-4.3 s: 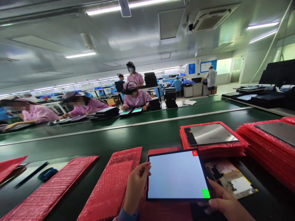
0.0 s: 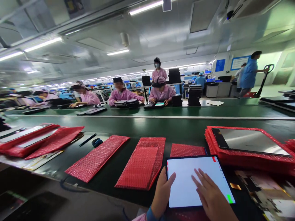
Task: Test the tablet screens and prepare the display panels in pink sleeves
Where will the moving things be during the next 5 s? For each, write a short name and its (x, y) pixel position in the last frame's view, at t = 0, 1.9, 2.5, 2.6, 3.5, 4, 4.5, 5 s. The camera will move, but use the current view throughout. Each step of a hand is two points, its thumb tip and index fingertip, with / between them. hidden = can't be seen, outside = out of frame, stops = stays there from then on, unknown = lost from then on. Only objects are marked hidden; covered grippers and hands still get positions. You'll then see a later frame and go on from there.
orange flex cable: (235, 186) (235, 186) (205, 173) (205, 172) (202, 167) (202, 169) (204, 167) (206, 168)
blue pry tool: hidden hidden (204, 156) (204, 156) (204, 156) (206, 174) (208, 196) (210, 201)
left hand: (176, 172)/(174, 166) (176, 203)/(175, 179) (195, 166)/(191, 169) (198, 173)/(193, 172) (190, 170)/(194, 163) (186, 163)/(190, 161) stops

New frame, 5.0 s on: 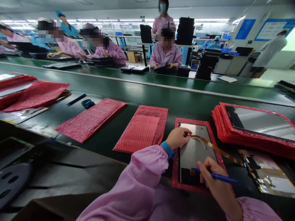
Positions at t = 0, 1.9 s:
orange flex cable: (208, 144) (200, 172)
blue pry tool: (216, 176) (217, 136)
left hand: (189, 137)/(192, 135) (172, 161)/(171, 150)
right hand: (198, 163)/(204, 177) (214, 159)/(203, 151)

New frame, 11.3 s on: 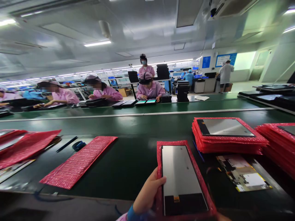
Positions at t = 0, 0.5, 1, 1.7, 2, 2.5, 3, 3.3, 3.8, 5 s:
orange flex cable: hidden hidden (205, 204) (192, 177) (194, 172) (189, 171) (187, 175) (187, 177) (186, 173) hidden
left hand: (170, 177)/(169, 166) (189, 214)/outside outside (174, 209)/(175, 177) (175, 207)/(167, 176) (174, 219)/(181, 202) (174, 216)/(181, 209) (170, 215)/(181, 205) (172, 217)/(176, 193) unknown

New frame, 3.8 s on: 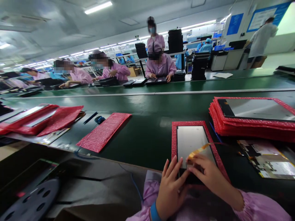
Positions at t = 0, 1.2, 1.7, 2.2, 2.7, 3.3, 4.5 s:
tablet display panel: (195, 151) (196, 155) (196, 152) (196, 149) (196, 147) (198, 150) (195, 143)
orange flex cable: (199, 151) hidden (233, 151) stops
right hand: (191, 167)/(186, 164) (249, 158)/(238, 156) (254, 146)/(242, 140) (254, 148)/(243, 142) (254, 146)/(246, 140) (224, 160)/(220, 146) (253, 149)/(243, 143)

